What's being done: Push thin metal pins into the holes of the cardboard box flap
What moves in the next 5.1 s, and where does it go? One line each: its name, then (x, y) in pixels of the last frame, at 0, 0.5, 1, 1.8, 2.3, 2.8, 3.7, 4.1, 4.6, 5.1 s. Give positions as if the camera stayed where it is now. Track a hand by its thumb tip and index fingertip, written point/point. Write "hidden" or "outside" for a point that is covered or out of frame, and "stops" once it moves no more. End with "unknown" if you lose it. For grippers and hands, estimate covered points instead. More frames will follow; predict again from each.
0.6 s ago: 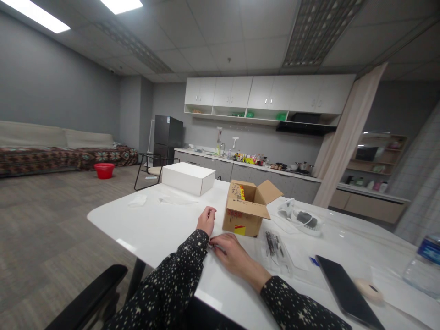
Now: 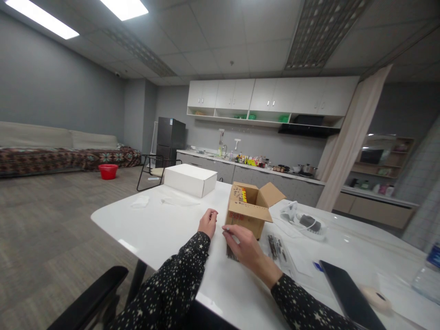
thin dark metal pin: (230, 234) (255, 183) (250, 189) stops
left hand: (215, 213)/(217, 215) (216, 214)/(218, 216) (216, 214)/(218, 216) (216, 214)/(218, 216) (216, 214)/(218, 216) (217, 214)/(218, 216) (231, 224)/(233, 215) stops
right hand: (226, 235)/(221, 231) (251, 185)/(249, 184) (247, 190)/(246, 192) (246, 193)/(244, 194) (246, 194)/(244, 193) (247, 193)/(245, 189) (248, 191)/(245, 187) (248, 190)/(243, 187) (247, 193)/(242, 190) (249, 193)/(244, 191)

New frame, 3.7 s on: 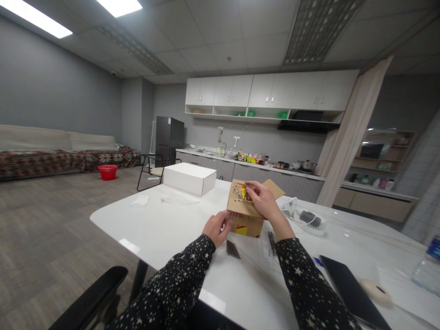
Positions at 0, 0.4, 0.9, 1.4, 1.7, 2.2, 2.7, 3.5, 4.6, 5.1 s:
thin dark metal pin: (246, 186) (245, 185) (245, 188) (246, 188) (244, 190) (243, 191) (243, 192) (245, 193) (243, 196) (243, 197)
right hand: (247, 188)/(243, 184) (247, 188)/(242, 185) (245, 190)/(241, 188) (247, 190)/(242, 188) (244, 192)/(239, 190) (243, 192)/(238, 190) (244, 194)/(238, 192) (246, 195)/(241, 194) (243, 198)/(238, 197) (243, 199)/(238, 198)

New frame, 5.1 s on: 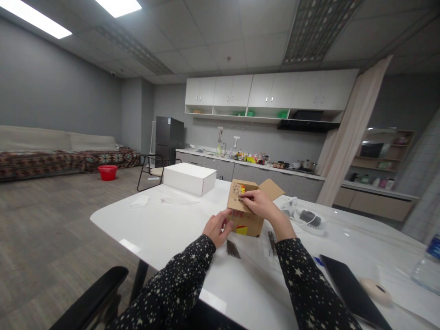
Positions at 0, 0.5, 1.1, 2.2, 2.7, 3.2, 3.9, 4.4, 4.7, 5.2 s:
left hand: (231, 222)/(232, 211) (230, 223)/(232, 211) (230, 223)/(233, 213) (225, 219)/(227, 224) stops
right hand: (244, 199)/(238, 198) (248, 196)/(242, 197) (247, 200)/(243, 201) (233, 230)/(231, 232) (233, 226)/(232, 224) (233, 229)/(233, 224) (231, 234)/(233, 237) (238, 227)/(243, 228) (236, 228)/(242, 230) (238, 227)/(241, 226)

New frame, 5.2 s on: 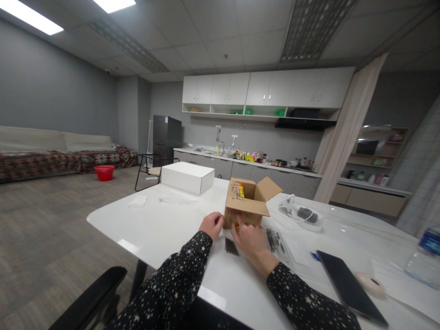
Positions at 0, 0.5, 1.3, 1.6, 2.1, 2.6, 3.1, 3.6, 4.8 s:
thin dark metal pin: hidden hidden hidden hidden (223, 245) hidden hidden hidden (221, 234)
right hand: (235, 225)/(239, 223) (229, 238)/(229, 238) (225, 249)/(224, 242) (224, 248)/(224, 245) (222, 247)/(218, 247) unknown

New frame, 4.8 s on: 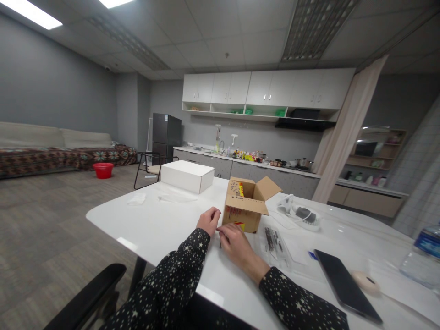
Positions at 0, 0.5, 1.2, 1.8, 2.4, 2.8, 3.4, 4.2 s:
thin dark metal pin: (220, 232) (220, 241) (218, 242) (223, 231) (241, 194) (250, 182) (247, 185) (245, 189)
right hand: (221, 235)/(216, 236) (226, 244)/(219, 243) (223, 244)/(218, 245) (224, 232)/(223, 233) (240, 198)/(243, 196) (247, 182)/(251, 179) (247, 188)/(248, 186) (244, 192)/(243, 191)

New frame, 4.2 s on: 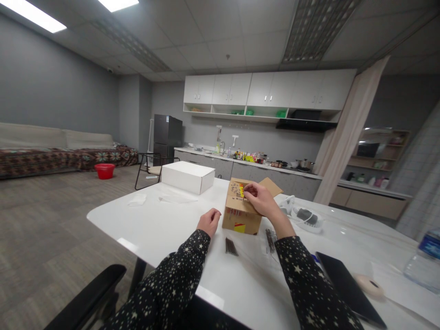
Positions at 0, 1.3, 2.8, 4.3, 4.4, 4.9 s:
right hand: (245, 193)/(244, 192) (230, 199)/(229, 204) (230, 252)/(227, 249) (224, 245)/(227, 249) stops

